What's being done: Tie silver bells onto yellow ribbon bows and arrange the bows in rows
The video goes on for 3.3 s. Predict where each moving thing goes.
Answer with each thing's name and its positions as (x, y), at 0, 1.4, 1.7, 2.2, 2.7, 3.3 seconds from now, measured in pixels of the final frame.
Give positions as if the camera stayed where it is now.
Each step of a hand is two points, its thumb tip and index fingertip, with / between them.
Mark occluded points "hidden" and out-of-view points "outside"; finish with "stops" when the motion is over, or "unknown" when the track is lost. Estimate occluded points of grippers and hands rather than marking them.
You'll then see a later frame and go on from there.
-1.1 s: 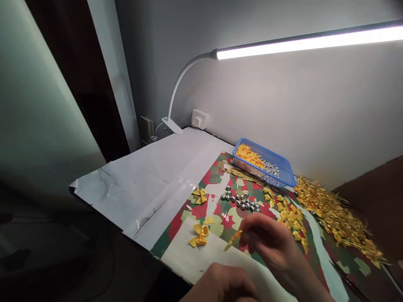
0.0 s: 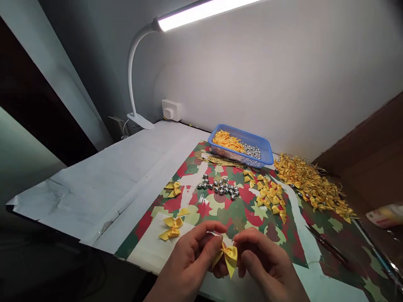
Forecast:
left hand: (228, 233)/(228, 236) (230, 240)/(226, 246) (225, 237)/(225, 240) (222, 247)/(220, 262) (215, 254)/(214, 265) (219, 256)/(216, 268)
right hand: (245, 247)/(232, 246) (233, 239)/(231, 249) (229, 242)/(226, 246) (229, 251)/(228, 254) (233, 254)/(236, 265) (235, 259)/(238, 264)

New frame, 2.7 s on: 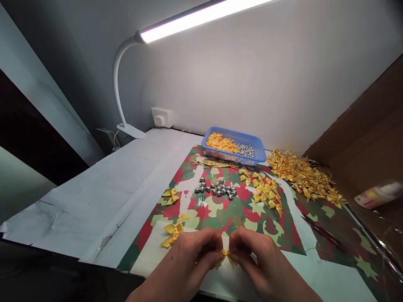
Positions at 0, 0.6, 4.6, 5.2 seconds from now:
yellow ribbon bow: (173, 233) (173, 233) (179, 231) (234, 262)
right hand: (235, 253)/(238, 263) (237, 257)/(241, 262) (192, 221)/(189, 230) (254, 251)/(246, 243)

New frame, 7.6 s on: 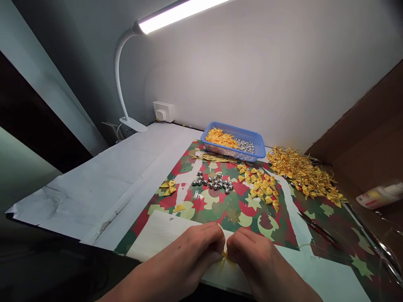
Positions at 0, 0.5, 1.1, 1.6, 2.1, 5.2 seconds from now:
yellow ribbon bow: (225, 256) (223, 253) (219, 243) (219, 242) (226, 242) hidden
yellow ribbon bow: (168, 187) (168, 187) (168, 187) (168, 187) (168, 187) (213, 229)
left hand: (217, 249)/(217, 263) (225, 253)/(223, 239) (220, 246)/(227, 232) (225, 238)/(220, 227) (231, 232)/(222, 247) (213, 218)/(210, 219)
right hand: (238, 252)/(239, 263) (235, 249)/(239, 261) (224, 238)/(225, 251) (225, 234)/(225, 247) (233, 227)/(231, 248) (229, 237)/(220, 238)

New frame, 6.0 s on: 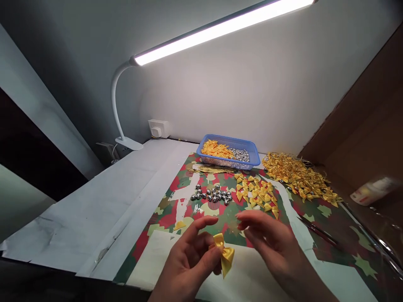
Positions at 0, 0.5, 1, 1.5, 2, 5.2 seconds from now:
yellow ribbon bow: (224, 253) (233, 254) (231, 259) (234, 259) (238, 262) hidden
left hand: (223, 241)/(218, 222) (210, 224)/(219, 226) (235, 250)/(230, 242) (235, 250)/(231, 245) (236, 255)/(235, 262) unknown
right hand: (247, 226)/(237, 218) (238, 248)/(236, 261) (237, 253)/(231, 251) (240, 249)/(232, 248) (242, 256)/(234, 235) (218, 150)/(218, 147)

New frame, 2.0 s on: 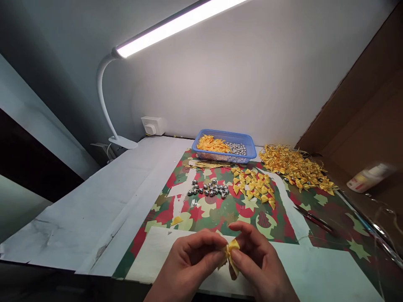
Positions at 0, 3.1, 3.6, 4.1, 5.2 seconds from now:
bunch of yellow ribbon bows: hidden (217, 146) (217, 164) (200, 216) (198, 215)
right hand: (235, 249)/(228, 229) (213, 145)/(214, 142) (209, 167)/(212, 170) (212, 222)/(202, 207) (234, 258)/(228, 247)

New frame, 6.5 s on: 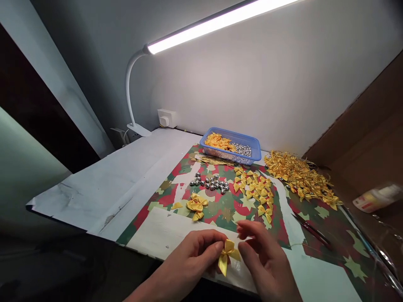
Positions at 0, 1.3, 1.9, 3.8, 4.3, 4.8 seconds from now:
yellow ribbon bow: (227, 254) (232, 243) (259, 199) hidden hidden hidden
yellow ribbon bow: hidden hidden hidden (212, 200) (218, 239) (219, 242)
left hand: (234, 240)/(234, 250) (230, 232)/(229, 221) (222, 228)/(224, 225) (210, 235)/(209, 251) (221, 227)/(217, 231) (218, 218)/(218, 224)
right hand: (238, 243)/(233, 235) (242, 234)/(237, 235) (263, 193)/(258, 195) (217, 201)/(214, 206) (222, 223)/(218, 225) (227, 230)/(224, 229)

